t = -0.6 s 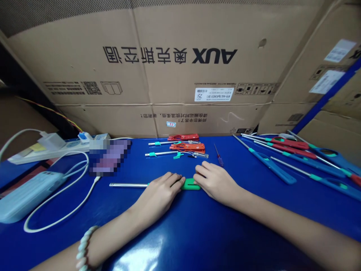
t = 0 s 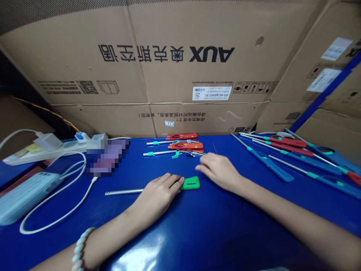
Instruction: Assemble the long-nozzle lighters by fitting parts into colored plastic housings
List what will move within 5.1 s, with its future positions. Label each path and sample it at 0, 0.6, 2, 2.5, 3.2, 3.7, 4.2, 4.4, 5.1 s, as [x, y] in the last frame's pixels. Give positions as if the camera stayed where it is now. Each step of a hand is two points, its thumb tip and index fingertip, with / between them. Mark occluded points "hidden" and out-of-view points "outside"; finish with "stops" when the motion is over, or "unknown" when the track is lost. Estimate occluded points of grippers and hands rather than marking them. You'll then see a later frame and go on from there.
green long-nozzle lighter: [186, 184] [185, 184] [186, 186] [186, 186] [191, 191] stops
small purple-handled screwdriver: [215, 149] [230, 141] [207, 163] [206, 165] [208, 170] stops
left hand: [179, 189]/[184, 182] [179, 190]/[184, 182] [181, 191]/[186, 184] [181, 191]/[186, 183] [185, 197]/[190, 188] stops
right hand: [195, 166]/[203, 170] [230, 140]/[229, 138] [210, 155]/[208, 156] [208, 159]/[205, 157] [205, 168]/[201, 162] [209, 166]/[199, 163] [204, 173]/[199, 165] [206, 174]/[193, 167] [206, 172]/[196, 165]

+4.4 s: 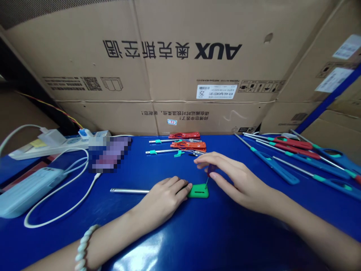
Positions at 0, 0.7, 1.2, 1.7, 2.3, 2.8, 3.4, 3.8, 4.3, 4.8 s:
small purple-handled screwdriver: [209, 171] [211, 170] [214, 174] [214, 175] [215, 167] [216, 167] [211, 170] [213, 170] stops
right hand: [210, 174]/[197, 166] [210, 172]/[200, 164] [218, 174]/[199, 168] [208, 176]/[201, 172] [207, 172]/[207, 170] [212, 170]/[207, 165] [215, 170]/[200, 163] [209, 174]/[205, 170] [209, 173]/[210, 171] [215, 171]/[208, 169]

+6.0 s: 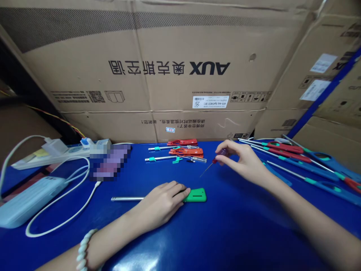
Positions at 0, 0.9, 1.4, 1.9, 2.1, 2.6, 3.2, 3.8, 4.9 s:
green long-nozzle lighter: [192, 196] [194, 186] [249, 150] [252, 171] [255, 169] [256, 169] stops
small purple-handled screwdriver: [214, 161] [198, 175] [198, 175] [198, 175] [198, 175] [198, 175] [196, 175] [221, 153] [223, 155]
metal nozzle tube with wires and igniter: [164, 158] [164, 158] [164, 158] [164, 158] [164, 158] [164, 158] [164, 158] [164, 158] [157, 161]
left hand: [182, 202]/[191, 193] [182, 198]/[192, 187] [181, 196]/[192, 188] [181, 196]/[191, 187] [179, 195]/[189, 187] [178, 193]/[185, 187] [179, 193]/[186, 187] [179, 193]/[186, 186] [183, 170]/[186, 159]
right hand: [216, 156]/[216, 156] [199, 195]/[182, 174] [254, 156]/[251, 151] [235, 157]/[238, 154] [240, 157]/[244, 157] [243, 157]/[246, 156] [204, 169]/[204, 167] [223, 154]/[225, 156] [195, 160]/[192, 158]

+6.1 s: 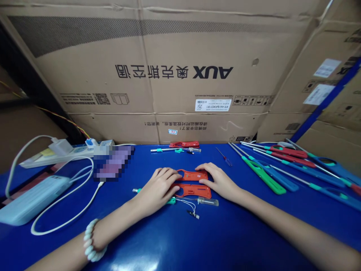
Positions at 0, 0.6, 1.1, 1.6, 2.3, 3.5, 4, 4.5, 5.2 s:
metal nozzle tube with wires and igniter: [158, 196] [162, 198] [160, 197] [149, 190] stops
clear plastic gas tank: [208, 202] [205, 201] [204, 195] [201, 196] [214, 168] [204, 166] [201, 173] [200, 175] [200, 176]
left hand: [179, 186]/[183, 179] [174, 207]/[174, 203] [182, 219]/[183, 208] [195, 177]/[196, 178] [201, 175]/[198, 180] [194, 166]/[193, 171] [195, 169]/[194, 175] [194, 170]/[194, 176] [193, 172]/[193, 178]
right hand: [201, 180]/[196, 172] [206, 206]/[212, 198] [202, 197]/[206, 194] [202, 197]/[203, 196] [216, 165]/[213, 171] [205, 165]/[202, 168] [203, 171]/[197, 172] [202, 173]/[196, 174] [202, 174]/[197, 176]

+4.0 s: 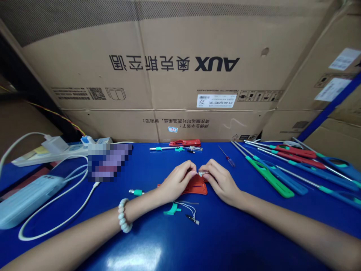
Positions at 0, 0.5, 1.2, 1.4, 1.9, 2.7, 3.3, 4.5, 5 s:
left hand: [196, 170]/[195, 176] [196, 171]/[195, 178] [194, 173]/[194, 180] [194, 173]/[195, 180] [204, 184]/[205, 193] [195, 161]/[195, 164] [201, 170]/[199, 176] [199, 173]/[194, 178] [195, 166]/[194, 168]
right hand: [204, 173]/[198, 174] [204, 175]/[197, 176] [203, 176]/[198, 177] [203, 176]/[198, 177] [202, 174]/[198, 176] [204, 168]/[201, 170] [205, 169]/[202, 172] [205, 169]/[206, 180] [202, 172]/[204, 176]

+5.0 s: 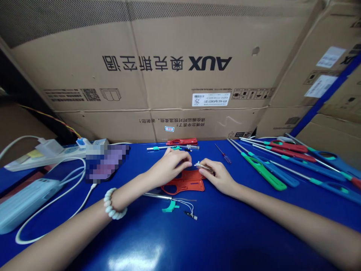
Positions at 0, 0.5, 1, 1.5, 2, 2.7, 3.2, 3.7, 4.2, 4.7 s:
metal nozzle tube with wires and igniter: [160, 196] [160, 196] [147, 195] [148, 192] [147, 192] [145, 192] stops
clear plastic gas tank: [204, 167] [204, 170] [203, 176] [200, 184] [199, 184] [197, 185] stops
left hand: [192, 163]/[191, 166] [188, 190]/[187, 194] [191, 196]/[191, 201] [189, 181]/[189, 187] [189, 180]/[188, 187] [187, 181]/[187, 188] [187, 183]/[187, 189] [189, 183]/[188, 191] stops
right hand: [199, 169]/[201, 173] [202, 173]/[199, 170] [201, 178]/[199, 176] [199, 187]/[197, 186] [199, 187]/[196, 186] [198, 188]/[195, 187] stops

